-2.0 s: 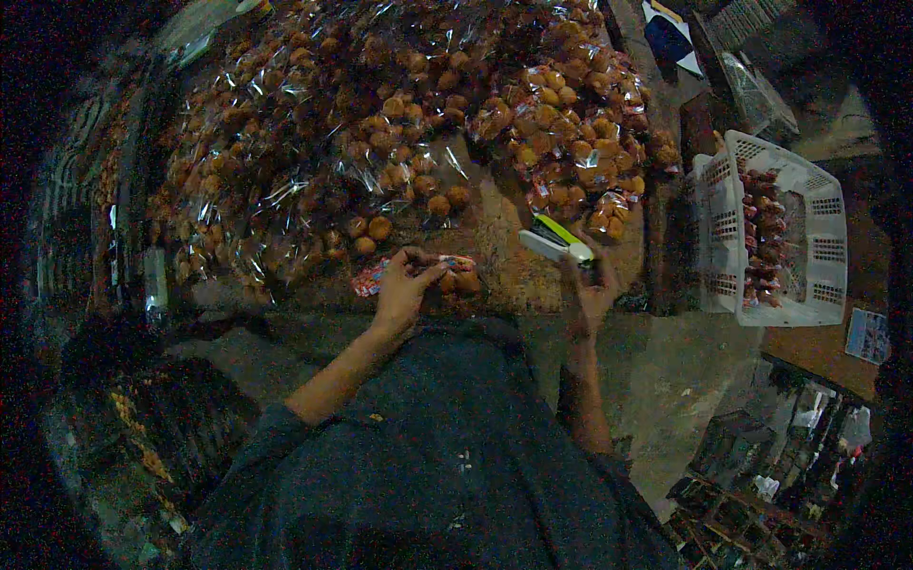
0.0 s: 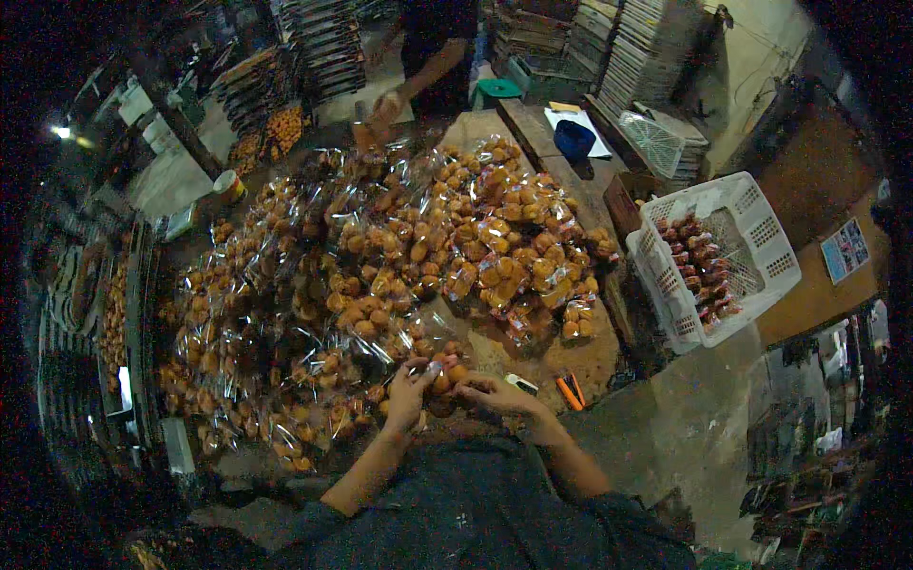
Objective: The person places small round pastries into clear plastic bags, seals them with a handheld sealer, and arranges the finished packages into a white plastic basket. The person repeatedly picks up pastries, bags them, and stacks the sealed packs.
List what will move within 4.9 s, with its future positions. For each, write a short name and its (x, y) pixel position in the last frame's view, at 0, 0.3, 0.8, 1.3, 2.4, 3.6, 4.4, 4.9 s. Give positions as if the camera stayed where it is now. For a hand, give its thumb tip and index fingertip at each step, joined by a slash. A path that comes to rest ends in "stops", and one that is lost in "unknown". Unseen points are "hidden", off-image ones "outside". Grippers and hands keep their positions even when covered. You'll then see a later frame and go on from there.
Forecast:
green and white stapler: (522, 385) (522, 385) (522, 385) (512, 378) (433, 377) stops
orange stapler: (571, 390) (571, 390) (571, 390) (571, 390) (454, 368) stops
labeled bag of pastries: (447, 375) (500, 242) hidden hidden hidden hidden hidden hidden
left hand: (432, 367)/(424, 357) (396, 339)/(403, 333) (408, 361)/(424, 361) (408, 376)/(423, 379) (357, 384)/(375, 389) (517, 352)/(511, 327) (503, 296)/(486, 273) (480, 313)/(456, 294)
right hand: (465, 388)/(459, 382) (514, 284)/(521, 236) (457, 318)/(472, 263) (515, 379)/(520, 362) (447, 414)/(438, 392) (545, 347)/(558, 330) (522, 329)/(519, 302) (517, 258)/(533, 228)

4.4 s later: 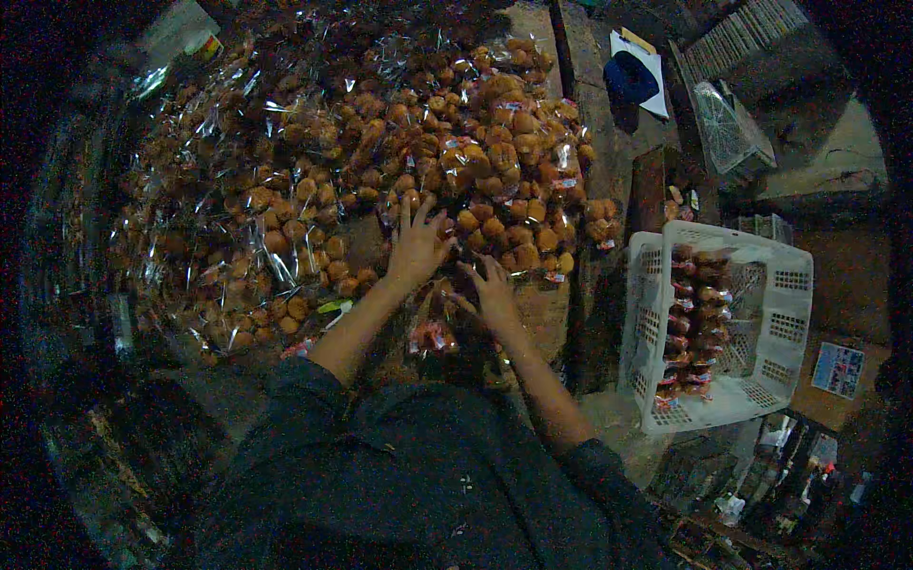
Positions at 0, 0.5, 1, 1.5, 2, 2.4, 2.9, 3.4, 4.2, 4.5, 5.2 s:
bunch of bagged pastries: hidden hidden hidden hidden hidden hidden (462, 355) (463, 345) (497, 362) (491, 363) (491, 379)
bunch of bagged pastries: hidden hidden hidden hidden hidden hidden (386, 369) (416, 360) (398, 353) (409, 332) (418, 305)
left hand: (450, 241)/(439, 207) (419, 249)/(397, 219) (407, 240)/(397, 190) (424, 336)/(428, 295) (418, 261)/(423, 232) (431, 254)/(441, 249) (384, 372)/(372, 356) (419, 370)/(402, 362) (388, 374)/(382, 344) (401, 350)/(400, 327) (421, 325)/(403, 300)
right hand: (457, 289)/(466, 257) (487, 199)/(523, 170) (479, 265)/(502, 225) (473, 226)/(500, 201) (458, 330)/(492, 314) (502, 328)/(526, 299) (468, 343)/(467, 318) (460, 354)/(464, 334) (509, 369)/(511, 367) (493, 383)/(493, 360) (506, 389)/(499, 372)

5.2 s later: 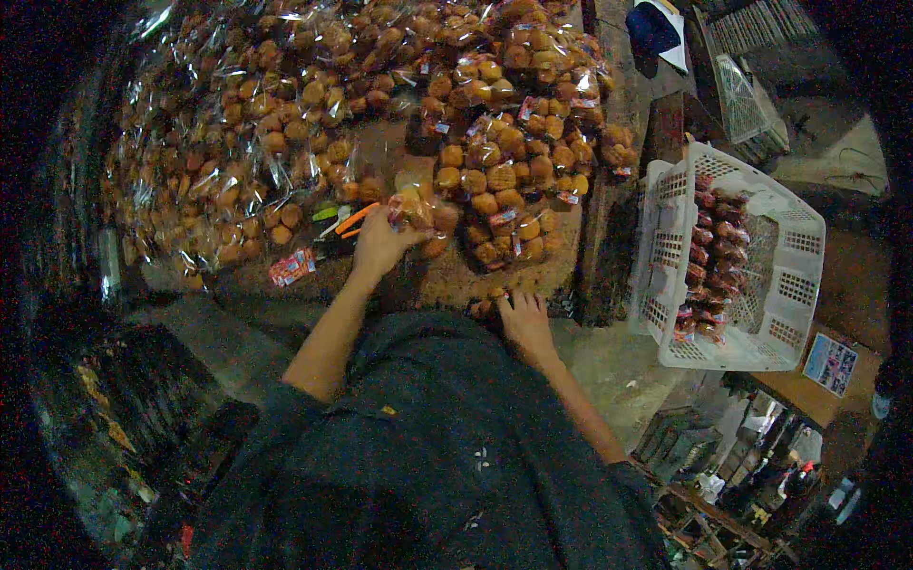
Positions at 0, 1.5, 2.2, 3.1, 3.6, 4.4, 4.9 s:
bunch of bagged pastries: (494, 304) (524, 299) (520, 287) (515, 281) (513, 278) (493, 281) (469, 242)
bunch of bagged pastries: (421, 217) (464, 166) (432, 225) (434, 247) (429, 249) (422, 247) (413, 232)
left hand: (423, 237)/(405, 211) (449, 174)/(453, 174) (417, 254)/(418, 210) (418, 271)/(412, 233) (417, 276)/(408, 233) (404, 270)/(408, 225) (400, 272)/(410, 225)
right hand: (509, 315)/(502, 297) (521, 308)/(541, 284) (515, 311)/(534, 277) (521, 311)/(515, 262) (520, 296)/(512, 245) (519, 291)/(510, 276) (464, 276)/(479, 239)

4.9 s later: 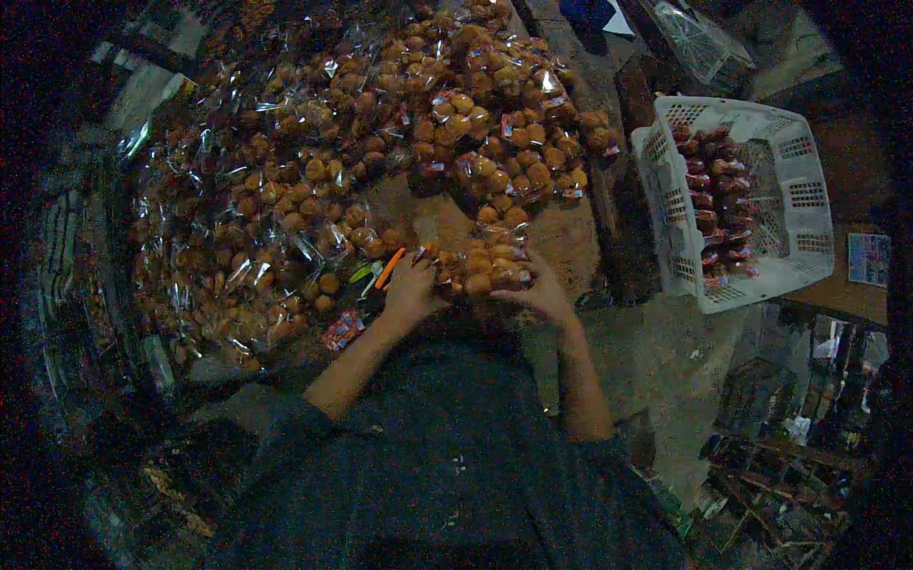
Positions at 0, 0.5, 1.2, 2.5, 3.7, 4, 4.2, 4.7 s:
bunch of bagged pastries: (496, 262) (641, 310) (784, 234) (755, 234) (763, 218) stops
bunch of bagged pastries: (444, 269) (504, 199) (731, 158) (749, 155) stops
left hand: (442, 309)/(439, 263) (489, 248)/(491, 198) (740, 170)/(739, 151) (709, 139)/(688, 128) (493, 209)/(471, 175) (443, 99)/(424, 74) (448, 104)/(437, 83) (432, 119)/(414, 97)
right hand: (500, 293)/(504, 257) (651, 370)/(653, 329) (793, 259)/(775, 222) (774, 203)/(738, 221) (488, 78)/(501, 53) (484, 148)/(491, 122) (471, 71)/(485, 56) (473, 143)/(482, 112)

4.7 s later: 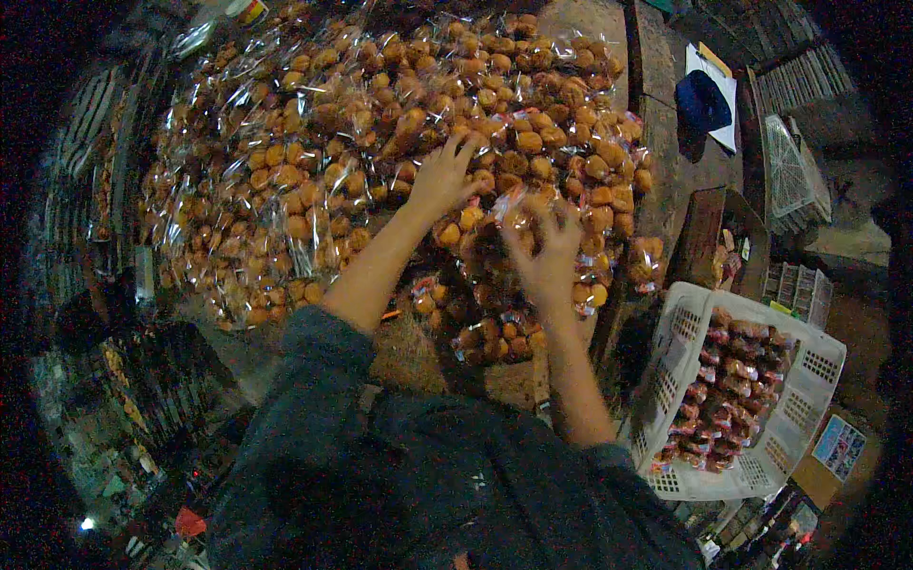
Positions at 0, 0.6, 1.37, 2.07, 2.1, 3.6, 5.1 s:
bunch of bagged pastries: hidden hidden hidden (526, 359) (525, 361) (539, 378) (514, 282)
bunch of bagged pastries: hidden (419, 328) (432, 333) (420, 367) (419, 369) (480, 301) (427, 343)
left hand: (479, 168)/(471, 134) (422, 367)/(416, 352) (445, 289)/(430, 262) (417, 379)/(415, 355) (415, 383)/(413, 359) (468, 316)/(485, 295) (414, 365)/(420, 328)
right hand: (506, 227)/(532, 197) (460, 228)/(472, 189) (485, 366)/(510, 346) (522, 366)/(535, 343) (523, 369)/(535, 347) (544, 380)/(557, 369) (534, 298)/(524, 288)

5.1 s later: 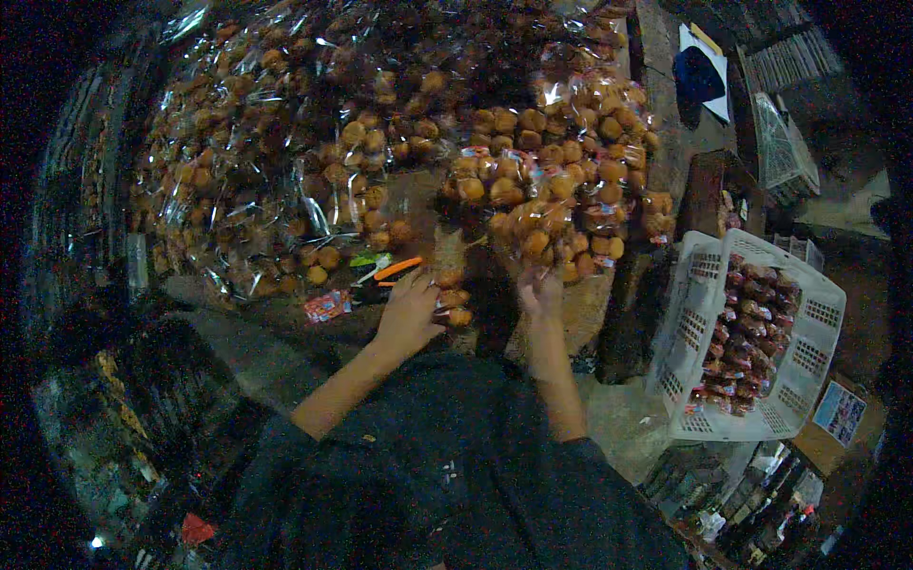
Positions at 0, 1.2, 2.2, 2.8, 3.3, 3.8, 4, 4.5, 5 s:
bunch of bagged pastries: (534, 238) (771, 456) (778, 378) (763, 376) stops
bunch of bagged pastries: (451, 301) (816, 315) (786, 291) (798, 311) (796, 303) (788, 301) (782, 300) (793, 316) (793, 316)
left hand: (437, 325)/(443, 286) (799, 322)/(817, 297) (785, 290)/(790, 282) (782, 339)/(779, 333) (746, 312)/(757, 291) (749, 318)/(742, 300) (750, 325)/(740, 303) (752, 315)/(742, 299) (747, 292)/(732, 285)
right hand: (555, 252)/(544, 243) (757, 485)/(777, 455) (759, 390)/(775, 362) (789, 354)/(756, 355) (824, 298)/(799, 278) (808, 293)/(786, 278) (802, 288)/(782, 276) (806, 330)/(788, 308) (779, 371)/(773, 353)

